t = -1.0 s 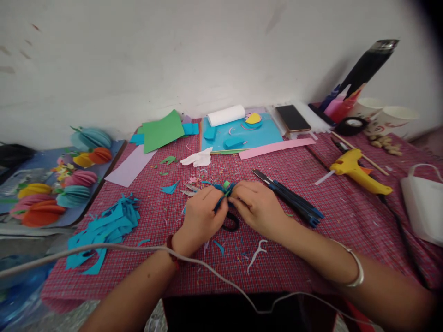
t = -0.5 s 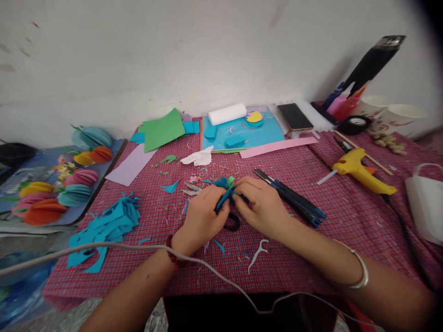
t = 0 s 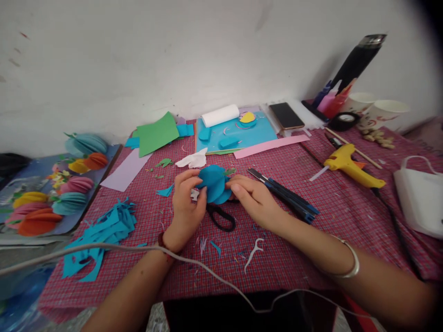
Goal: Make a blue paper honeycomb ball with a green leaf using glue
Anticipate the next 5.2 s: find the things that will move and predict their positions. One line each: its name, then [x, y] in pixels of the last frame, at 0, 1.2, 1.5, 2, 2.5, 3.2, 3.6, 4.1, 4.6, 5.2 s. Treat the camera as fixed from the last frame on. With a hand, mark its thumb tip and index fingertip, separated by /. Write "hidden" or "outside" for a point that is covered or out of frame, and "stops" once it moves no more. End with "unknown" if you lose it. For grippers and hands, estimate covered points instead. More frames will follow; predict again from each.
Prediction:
blue paper honeycomb ball with green leaf: [215, 184] [216, 188] [220, 190] [220, 187] [210, 183] [212, 185] [215, 187] [217, 187] [216, 188] [217, 193]
left hand: [203, 187]/[203, 183] [209, 194]/[211, 197] [212, 192]/[209, 185] [218, 198]/[216, 191] [202, 189]/[206, 193] [205, 190]/[206, 195] [208, 193]/[210, 199] [209, 194]/[210, 200] stops
right hand: [231, 186]/[233, 203] [227, 196]/[226, 198] [232, 193]/[235, 203] [228, 194]/[226, 197] [231, 193]/[226, 196] [227, 198]/[223, 202] [225, 198]/[221, 195] [227, 197]/[221, 198] [228, 194]/[221, 196] [229, 193]/[220, 190]

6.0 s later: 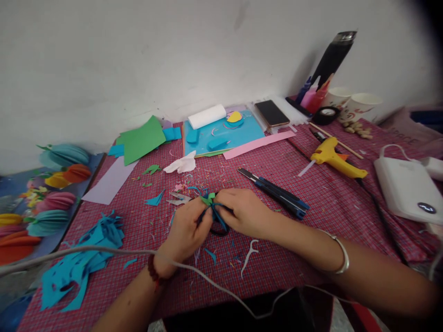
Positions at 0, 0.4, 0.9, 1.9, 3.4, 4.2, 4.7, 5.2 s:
blue paper honeycomb ball with green leaf: [211, 205] [213, 206] [211, 200] [209, 191] [200, 189] [94, 166] [115, 172] [100, 168]
left hand: [210, 209]/[210, 220] [209, 208]/[210, 218] [203, 199]/[200, 205] [202, 199]/[197, 208] [190, 196]/[185, 211] [90, 173]/[86, 171] [111, 177]/[111, 180] [101, 176]/[105, 180]
right hand: [217, 206]/[219, 213] [217, 204]/[218, 212] [219, 200]/[223, 205] [227, 190]/[218, 178] [219, 200]/[210, 199] [229, 189]/[219, 184] [200, 176]/[196, 174] [140, 141]/[144, 144]

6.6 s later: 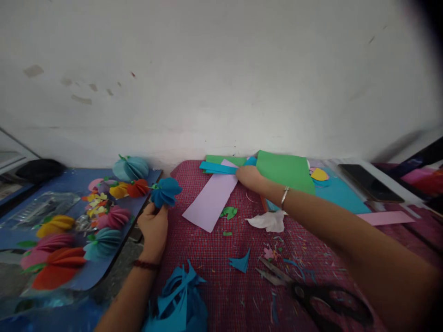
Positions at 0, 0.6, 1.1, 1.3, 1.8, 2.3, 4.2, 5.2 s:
blue paper honeycomb ball with green leaf: [165, 192] [176, 189] [185, 191] stops
large green paper sheet: [285, 175] [285, 175] [285, 175] [285, 175] [285, 175] [285, 175] [285, 175] [299, 175]
left hand: [170, 201]/[169, 203] [172, 196]/[172, 197] [180, 193]/[176, 189] [177, 193]/[172, 188] [185, 200]/[180, 194] [196, 205]/[192, 198] [277, 181]/[269, 173] [281, 162]/[274, 159]
right hand: [234, 180]/[235, 174] [267, 218]/[252, 211] [347, 265]/[329, 245] [353, 276]/[336, 256] [370, 297]/[360, 281] [378, 305]/[370, 290] [359, 296]/[356, 308] [361, 307]/[350, 312]

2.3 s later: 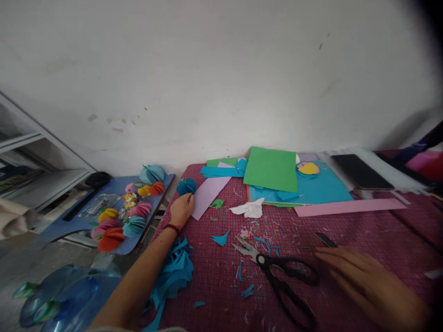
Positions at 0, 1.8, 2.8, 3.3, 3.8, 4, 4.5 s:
large green paper sheet: [271, 169] [271, 169] [281, 169] [282, 157] [291, 159] stops
long pink paper strip: [350, 207] [350, 207] [350, 207] [350, 207] [366, 205] [375, 211] [374, 151]
left hand: [195, 198]/[192, 193] [256, 175]/[251, 169] [264, 159]/[260, 157] [269, 157]/[265, 154] [355, 215]/[351, 196] [366, 212]/[359, 205] [345, 156]/[334, 144]
right hand: [333, 275]/[315, 257] [304, 261]/[302, 270] [306, 269]/[296, 272] [303, 269]/[295, 271] [304, 270]/[296, 270] [303, 272]/[295, 272] [305, 274]/[302, 277]

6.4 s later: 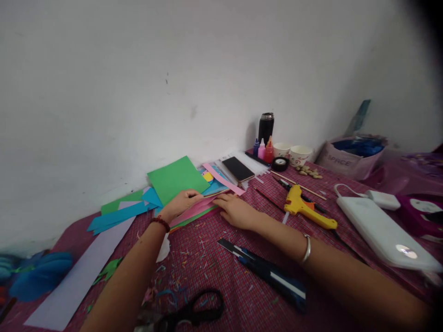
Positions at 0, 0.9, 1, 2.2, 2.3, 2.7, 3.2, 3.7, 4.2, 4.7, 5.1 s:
left hand: [204, 196]/[203, 203] [199, 195]/[197, 194] [199, 196]/[198, 195] [200, 193]/[197, 193] [199, 194]/[196, 189] [202, 198]/[201, 200] [194, 209]/[202, 210] [200, 209]/[200, 202] [198, 209]/[200, 210] [189, 203]/[191, 206] [189, 203]/[190, 206]
right hand: [222, 212]/[211, 204] [224, 211]/[215, 200] [224, 210]/[215, 199] [230, 203]/[223, 205] [229, 205]/[218, 204] [228, 208]/[214, 196] [225, 207]/[216, 194] [226, 209]/[217, 195] [228, 208]/[214, 194] [227, 209]/[214, 197] [226, 209]/[211, 198]

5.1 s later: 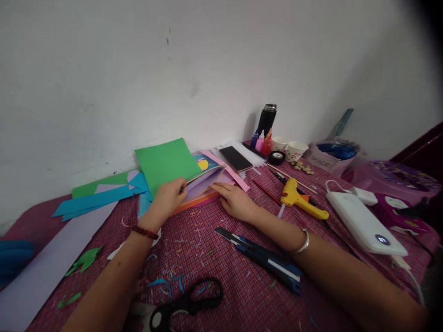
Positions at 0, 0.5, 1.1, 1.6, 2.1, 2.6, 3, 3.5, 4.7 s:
left hand: [184, 190]/[185, 193] [188, 193]/[189, 196] [191, 195]/[191, 197] [189, 190]/[186, 194] [189, 190]/[190, 188] [200, 198]/[196, 195] [198, 198]/[195, 194] [197, 197]/[195, 194] [192, 195]/[193, 197]
right hand: [223, 198]/[208, 186] [220, 200]/[207, 196] [221, 196]/[211, 185] [220, 196]/[211, 188] [219, 198]/[211, 192] [220, 198]/[209, 189] [220, 199]/[210, 193] [220, 199]/[209, 193] [214, 207]/[204, 203]

